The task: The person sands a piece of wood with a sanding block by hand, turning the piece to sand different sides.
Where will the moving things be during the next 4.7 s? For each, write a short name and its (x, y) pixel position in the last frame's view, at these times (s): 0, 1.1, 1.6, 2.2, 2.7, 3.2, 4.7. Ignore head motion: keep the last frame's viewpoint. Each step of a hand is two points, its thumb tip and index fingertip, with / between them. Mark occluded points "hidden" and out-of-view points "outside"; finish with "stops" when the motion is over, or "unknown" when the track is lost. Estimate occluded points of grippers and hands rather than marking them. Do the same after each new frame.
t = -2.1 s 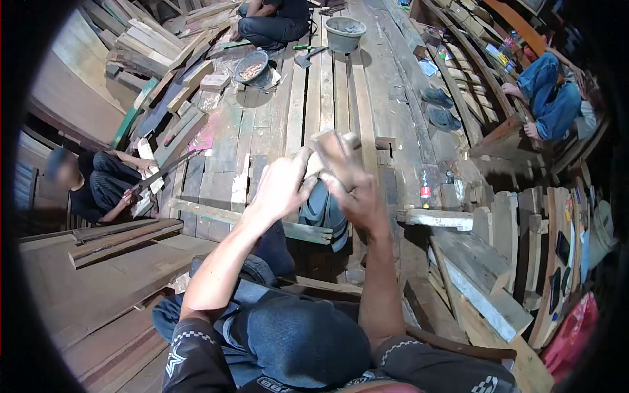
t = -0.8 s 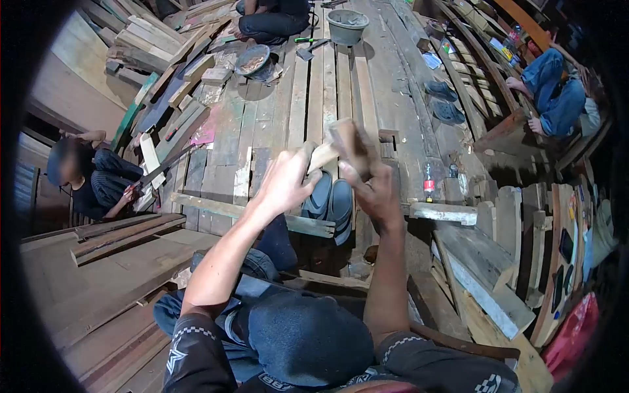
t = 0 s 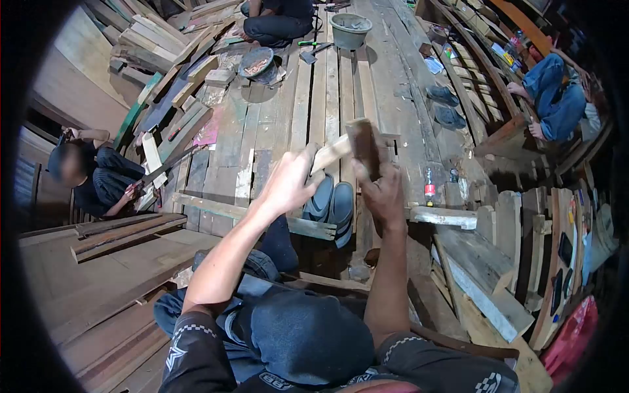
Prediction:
pale tapered wood piece: (331, 153) (327, 130) (309, 130) (324, 145) (339, 148) (345, 152) (331, 160)
dark brown sanding block: (367, 157) (382, 159) (382, 159) (383, 160) (392, 160) (399, 163) (370, 159)
left hand: (318, 173)/(316, 153) (316, 140)/(322, 151) (313, 137)/(317, 133) (321, 144)/(309, 135) (321, 140)/(327, 143) (333, 164)/(330, 152) (328, 183)/(324, 150)
right hand: (355, 164)/(368, 132) (371, 157)/(387, 146) (372, 156)/(385, 148) (364, 161)/(383, 146) (372, 165)/(382, 151) (380, 163)/(387, 152) (349, 170)/(356, 161)

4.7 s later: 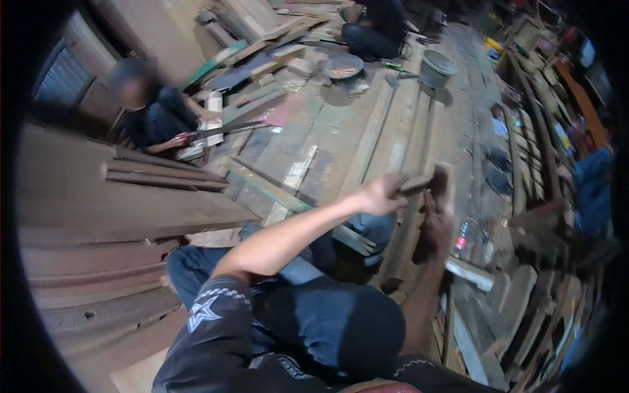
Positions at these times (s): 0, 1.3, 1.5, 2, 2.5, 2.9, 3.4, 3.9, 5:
pale tapered wood piece: (413, 185) (415, 180) (416, 176) (408, 160) (405, 159) (403, 150) (413, 153) (414, 161) (417, 175)
left hand: (404, 204)/(408, 174) (406, 195)/(406, 177) (415, 188)/(405, 181) (417, 181)/(405, 165) (420, 187)/(403, 160) (408, 157)/(403, 168) (410, 153)/(415, 168) (416, 172)/(408, 170) (406, 193)/(405, 170)
right hand: (421, 199)/(426, 193) (432, 192)/(451, 179) (434, 192)/(452, 181) (430, 195)/(437, 189) (421, 198)/(435, 186) (431, 194)/(439, 184) (439, 191)/(439, 188) (439, 194)/(440, 189) (431, 196)/(432, 190)

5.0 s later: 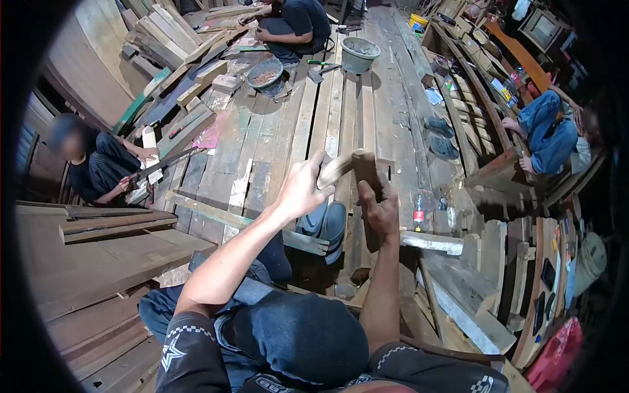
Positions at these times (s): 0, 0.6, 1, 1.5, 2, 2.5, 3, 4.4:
pale tapered wood piece: (338, 167) (334, 168) (334, 170) (336, 171) (328, 178) (338, 173) (332, 160) hidden
dark brown sanding block: (368, 180) (360, 182) (365, 185) (367, 182) (346, 185) (368, 180) (384, 181) (364, 188)
left hand: (332, 188)/(325, 166) (329, 187)/(325, 165) (330, 187)/(328, 165) (332, 189)/(327, 166) (331, 188)/(328, 167) (332, 188)/(330, 169) (338, 176)/(324, 164) (326, 158)/(309, 193)
right hand: (359, 184)/(361, 178) (353, 186)/(356, 178) (357, 187)/(357, 182) (359, 186)/(359, 180) (344, 196)/(346, 185) (360, 183)/(361, 175) (374, 179)/(370, 181) (361, 183)/(359, 179)

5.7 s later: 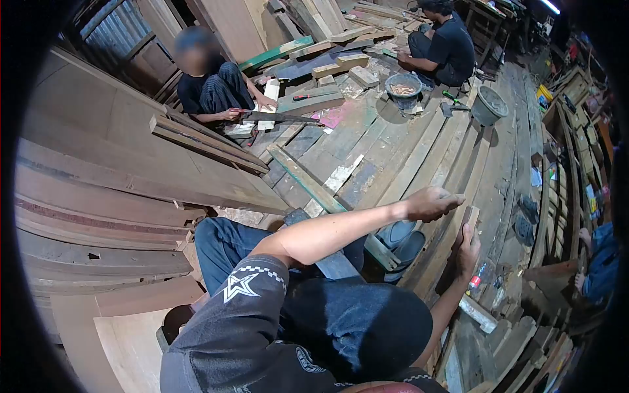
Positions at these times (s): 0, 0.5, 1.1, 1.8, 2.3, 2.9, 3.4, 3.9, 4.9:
pale tapered wood piece: hidden (454, 199) (433, 202) (439, 200) (446, 211) (449, 218) (453, 216) (456, 217) (456, 231)
dark brown sanding block: (466, 231) (466, 232) (464, 235) (463, 235) (465, 235) (466, 237) (472, 236) (478, 242) (484, 243)
left hand: (462, 199)/(442, 215) (458, 200)/(453, 209) (446, 178)/(447, 194) (450, 165)/(450, 182) (452, 173)/(456, 192) (445, 179)/(454, 195) (448, 181)/(453, 195) (448, 197)/(443, 206) (451, 245)/(448, 235)
right hand: (467, 225)/(463, 222) (466, 225)/(461, 227) (466, 226)/(462, 227) (465, 227)/(465, 230) (456, 230)/(457, 231) (454, 243)/(455, 231) (464, 237)/(467, 227) (474, 232)/(471, 235) (476, 240)/(474, 233)

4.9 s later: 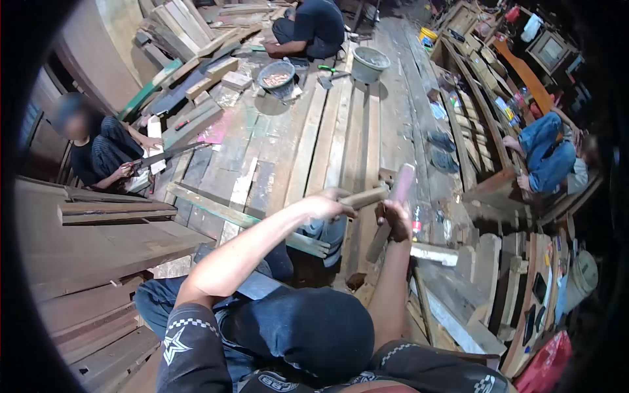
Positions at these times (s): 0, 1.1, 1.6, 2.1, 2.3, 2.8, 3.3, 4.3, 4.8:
pale tapered wood piece: (360, 199) (359, 185) (350, 162) (345, 167) (342, 171) (362, 177) (368, 187) (349, 195) (356, 185)
dark brown sanding block: (397, 197) (397, 195) (400, 194) (389, 192) (387, 192) (396, 196) (403, 195) (365, 191) (385, 186)
left hand: (360, 215)/(354, 206) (361, 195)/(355, 192) (350, 165)/(351, 170) (351, 171)/(346, 169) (350, 170)/(342, 164) (350, 164)/(347, 168) (362, 196)/(353, 195) (351, 206)/(344, 193) (347, 203)/(345, 185)
right hand: (387, 199)/(382, 192) (389, 196)/(383, 191) (388, 196)/(381, 196) (378, 199)/(378, 186) (375, 201)/(376, 189) (385, 194)/(388, 187) (393, 189)/(392, 188) (371, 185)/(372, 170) (386, 187)/(398, 168)

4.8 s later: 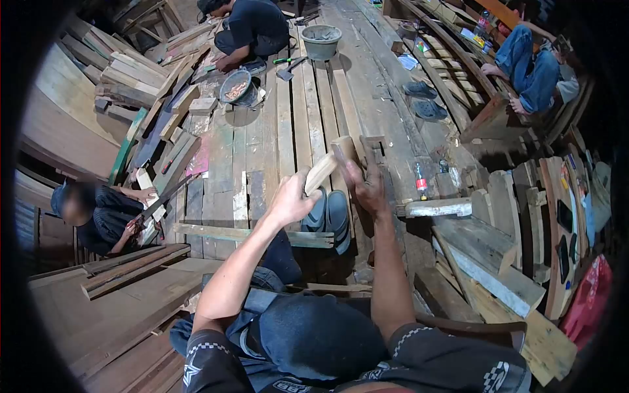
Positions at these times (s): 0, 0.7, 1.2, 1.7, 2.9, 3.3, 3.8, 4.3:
pale tapered wood piece: (320, 172) (301, 170) (314, 178) (311, 180) (316, 177) (306, 182) (319, 173) (307, 165)
dark brown sanding block: (349, 164) (334, 171) (336, 174) (329, 171) (338, 167) (324, 174) (348, 162) (348, 165)
left hand: (317, 194)/(311, 176) (306, 188)/(293, 175) (317, 189)/(307, 177) (315, 190)/(306, 177) (317, 192)/(309, 174) (313, 190)/(307, 174) (312, 193)/(305, 179) (315, 175)/(302, 171)
right hand: (347, 165)/(358, 139) (334, 171)/(340, 160) (332, 184)/(338, 151) (327, 182)/(331, 146) (330, 185)/(337, 147) (324, 191)/(327, 150) (341, 174)/(349, 139) (345, 172)/(356, 141)

